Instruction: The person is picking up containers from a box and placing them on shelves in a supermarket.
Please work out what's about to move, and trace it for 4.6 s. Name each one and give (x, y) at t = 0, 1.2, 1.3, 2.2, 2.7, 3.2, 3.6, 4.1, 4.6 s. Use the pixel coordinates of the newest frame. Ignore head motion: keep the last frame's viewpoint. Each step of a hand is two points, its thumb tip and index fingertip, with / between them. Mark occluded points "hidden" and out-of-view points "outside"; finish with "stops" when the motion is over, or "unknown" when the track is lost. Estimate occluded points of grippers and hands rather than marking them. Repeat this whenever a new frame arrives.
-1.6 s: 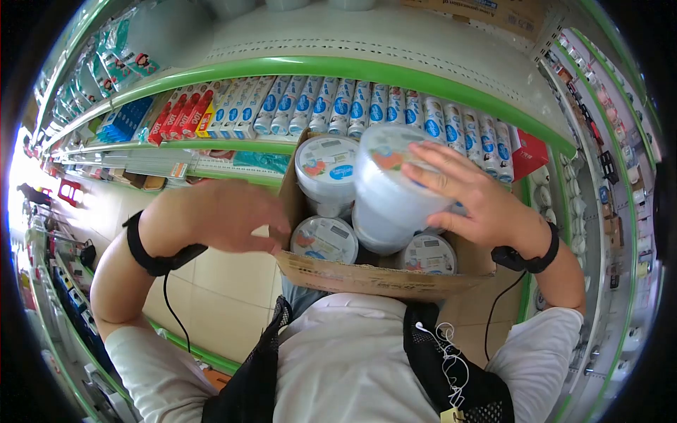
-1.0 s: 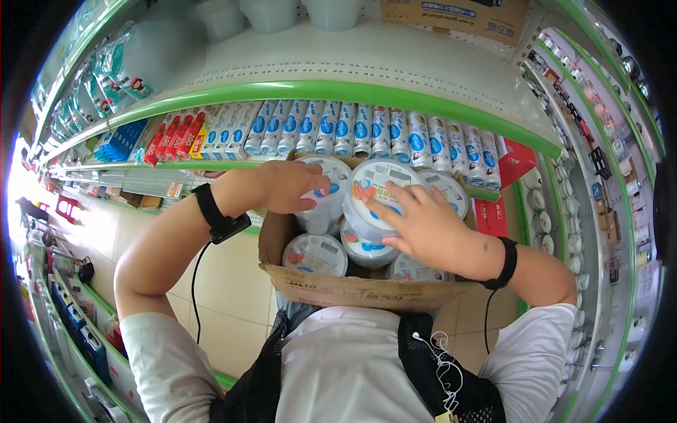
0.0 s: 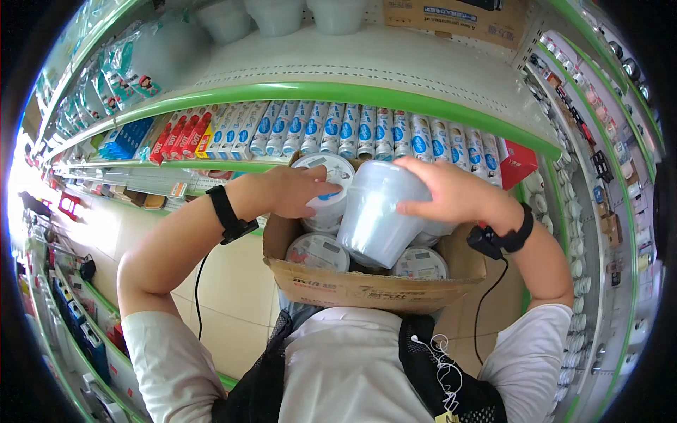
tall pack of clear plastic bowls: (382, 211) (384, 180) (384, 181) (379, 213) (381, 207) (398, 208) stops
round pack of clear plastic bowls: (338, 14) (338, 14) (338, 14) (338, 14) (338, 14) (338, 14) (358, 5) outside (364, 7)
left hand: (309, 212)/(337, 187) (302, 208)/(336, 185) (302, 206)/(338, 183) (303, 208)/(337, 185) (302, 196)/(332, 172) (334, 1)/outside (344, 1)/outside (342, 11)/outside (343, 8)/outside
right hand: (402, 209)/(393, 162) (392, 172)/(376, 143) (384, 180)/(369, 149) (392, 215)/(389, 179) (385, 201)/(386, 168) (436, 109)/(434, 85) (489, 143)/(490, 121) (511, 129)/(514, 108) (520, 154)/(524, 131)

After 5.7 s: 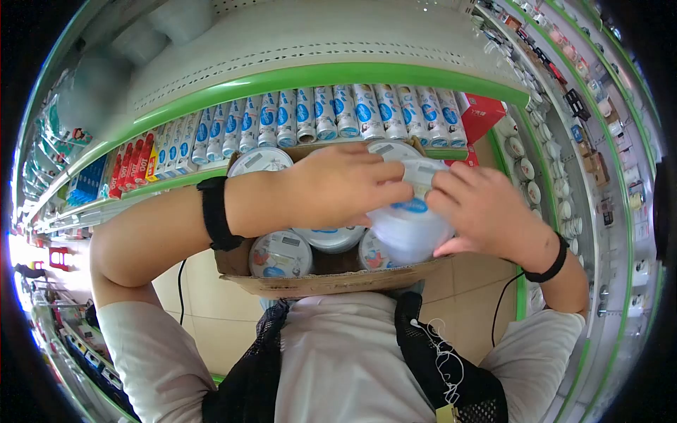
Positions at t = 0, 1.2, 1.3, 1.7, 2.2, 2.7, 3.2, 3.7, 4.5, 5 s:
round pack of clear plastic bowls: (413, 211) (402, 220) (396, 215) (404, 230) (415, 234) stops
round pack of clear plastic bowls: (183, 18) (183, 18) (183, 18) (183, 18) (186, 21) (165, 34) (225, 190) (245, 239) (240, 244) (240, 244)
left hand: (368, 214)/(400, 190) (336, 251)/(364, 223) (333, 246)/(360, 218) (275, 91)/(291, 63) (171, 23)/(177, 1) (146, 15)/(144, 5) (171, 242)/(162, 240) (213, 282)/(211, 271) (135, 31)/(121, 10) (136, 42)/(139, 22)
right hand: (448, 241)/(435, 198) (424, 265)/(411, 221) (422, 259)/(407, 216) (434, 275)/(433, 228) (426, 184)/(434, 161) (398, 108)/(390, 77) (290, 191)/(222, 143) (297, 257)/(264, 234) (315, 130)/(291, 101) (406, 133)/(395, 101)

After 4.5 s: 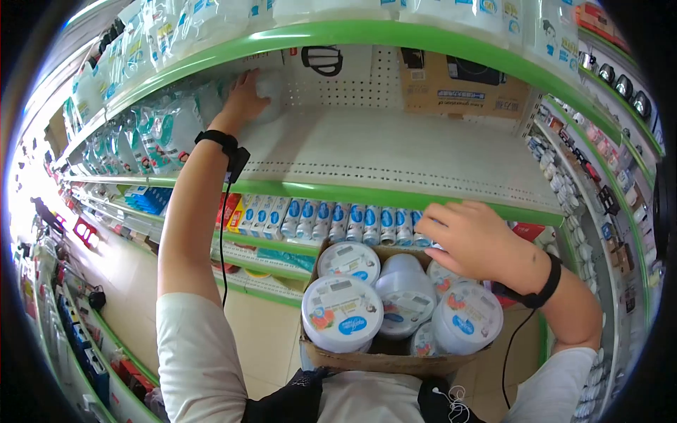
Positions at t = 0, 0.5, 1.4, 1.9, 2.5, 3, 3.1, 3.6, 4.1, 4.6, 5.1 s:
tall pack of clear plastic bowls: (404, 295) (404, 295) (404, 295) (404, 295) (404, 295) (404, 295) (404, 295) (404, 295) (404, 295) (404, 295) (398, 266)
round pack of clear plastic bowls: (342, 313) (342, 313) (342, 313) (342, 313) (342, 313) (342, 313) (342, 313) (342, 313) (342, 313) (342, 313) (328, 308)
round pack of clear plastic bowls: (262, 95) (259, 99) (435, 284) (430, 302) (434, 310) (431, 301) (428, 302) (424, 302) (417, 303) (419, 307) (409, 307)
left hand: (268, 94)/(258, 64) (265, 104)/(271, 86) (410, 321)/(421, 294) (407, 339)/(420, 322) (407, 338)/(417, 333) (403, 325)/(414, 321) (403, 326)/(414, 322) (391, 341)/(396, 335) (366, 373)/(372, 349) (327, 279)/(325, 279) (294, 294)/(313, 291)
right hand: (435, 250)/(428, 231) (478, 256)/(477, 238) (504, 227)/(504, 207) (475, 293)/(467, 280) (472, 323)/(467, 301) (455, 328)/(458, 296) (454, 331)/(456, 298) (444, 332)/(428, 290) (438, 334)/(421, 297) (473, 312)/(472, 263) (501, 308)/(485, 301)

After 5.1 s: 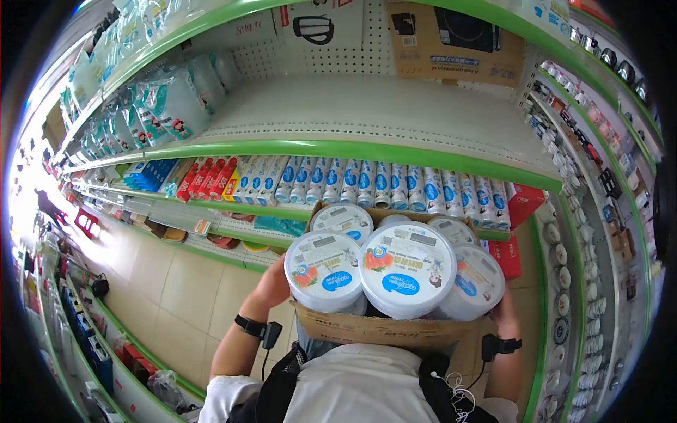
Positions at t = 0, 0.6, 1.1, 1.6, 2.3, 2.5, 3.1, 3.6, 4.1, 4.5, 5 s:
brown cardboard box: (389, 288) (386, 300) (349, 303) (321, 305) (197, 318) (159, 316) (84, 295) (81, 270) (86, 292) (122, 276) (275, 366)
tall pack of clear plastic bowls: (395, 224) (371, 243) (344, 263) (305, 273) (165, 299) (129, 300) (59, 271) (57, 248) (63, 268) (96, 252) (279, 363)
round pack of clear plastic bowls: (469, 281) (467, 294) (457, 316) (419, 312) (234, 295) (171, 279) (63, 236) (74, 212) (67, 270) (108, 307) outside
round pack of clear plastic bowls: (324, 270) (308, 282) (265, 341) (237, 360) (158, 386) (137, 388) (69, 355) (63, 333) (65, 333) (68, 289) (184, 326)
round pack of clear plastic bowls: (406, 268) (396, 274) (369, 337) (323, 357) (191, 364) (149, 356) (58, 306) (62, 280) (62, 310) (79, 303) (214, 399)
left hand: (287, 253)/(307, 252) (287, 279)/(305, 270) (251, 320)/(266, 297) (219, 361)/(232, 339) (158, 389)/(166, 369) (127, 397)/(133, 377) unknown
right hand: (503, 273)/(486, 266) (486, 310)/(482, 295) (469, 313)/(458, 299) (459, 310)/(443, 300) (223, 240)/(220, 245) (187, 225)/(189, 238) (80, 191)/(95, 214) (73, 166)/(84, 186) (66, 224)/(80, 232) (107, 263)/(123, 254) outside

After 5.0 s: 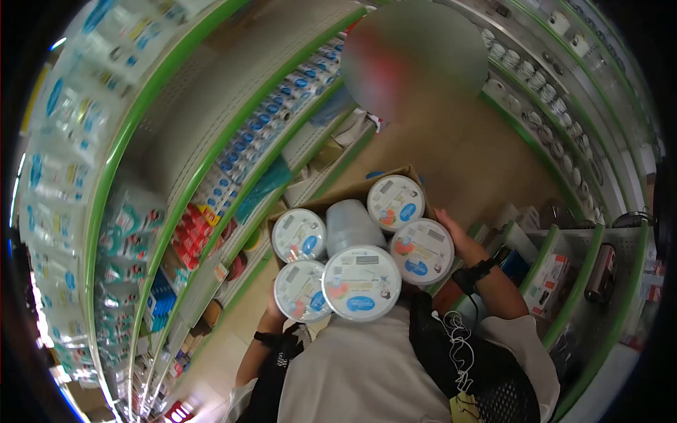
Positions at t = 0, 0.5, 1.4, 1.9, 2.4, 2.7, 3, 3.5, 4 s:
brown cardboard box: (358, 243) (396, 203) stops
tall pack of clear plastic bowls: (353, 226) (396, 177) (398, 187) stops
round pack of clear plastic bowls: (422, 252) (446, 201) (450, 215) stops
round pack of clear plastic bowls: (304, 290) (354, 225) (364, 230) stops
round pack of clear plastic bowls: (362, 282) (404, 219) (412, 228) (412, 228) (414, 232) (416, 227) (422, 216) (339, 252) (291, 291)
right hand: (441, 205)/(420, 204) (465, 167)/(453, 171) (445, 173)/(439, 165) (423, 220)/(428, 204) (430, 238)/(436, 230) (432, 234)/(432, 229) (448, 222)/(449, 217) (386, 257)/(379, 229) (463, 191)/(470, 180)

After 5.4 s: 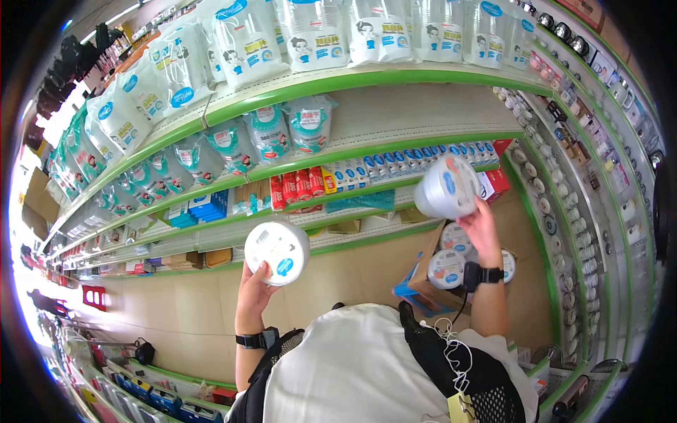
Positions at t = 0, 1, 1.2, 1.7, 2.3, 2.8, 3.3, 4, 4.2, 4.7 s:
round pack of clear plastic bowls: (276, 252) (237, 240) (237, 242) (267, 243) (363, 174) (366, 108) (350, 102) stops
left hand: (266, 262)/(261, 246) (226, 246)/(219, 238) (226, 250)/(218, 242) (248, 248)/(246, 232) (322, 190)/(318, 163) (292, 209)/(295, 197) (239, 253)/(243, 243) (258, 218)/(267, 214) (268, 214)/(278, 211) (280, 219)/(289, 216)
right hand: (477, 196)/(470, 196) (353, 75)/(350, 73) (354, 82)/(350, 77) (364, 196)/(360, 191) (395, 168)/(382, 162) (386, 99)/(378, 107) (382, 117)/(380, 120) (477, 275)/(477, 276) (468, 276)/(470, 282) (458, 258)/(455, 260)

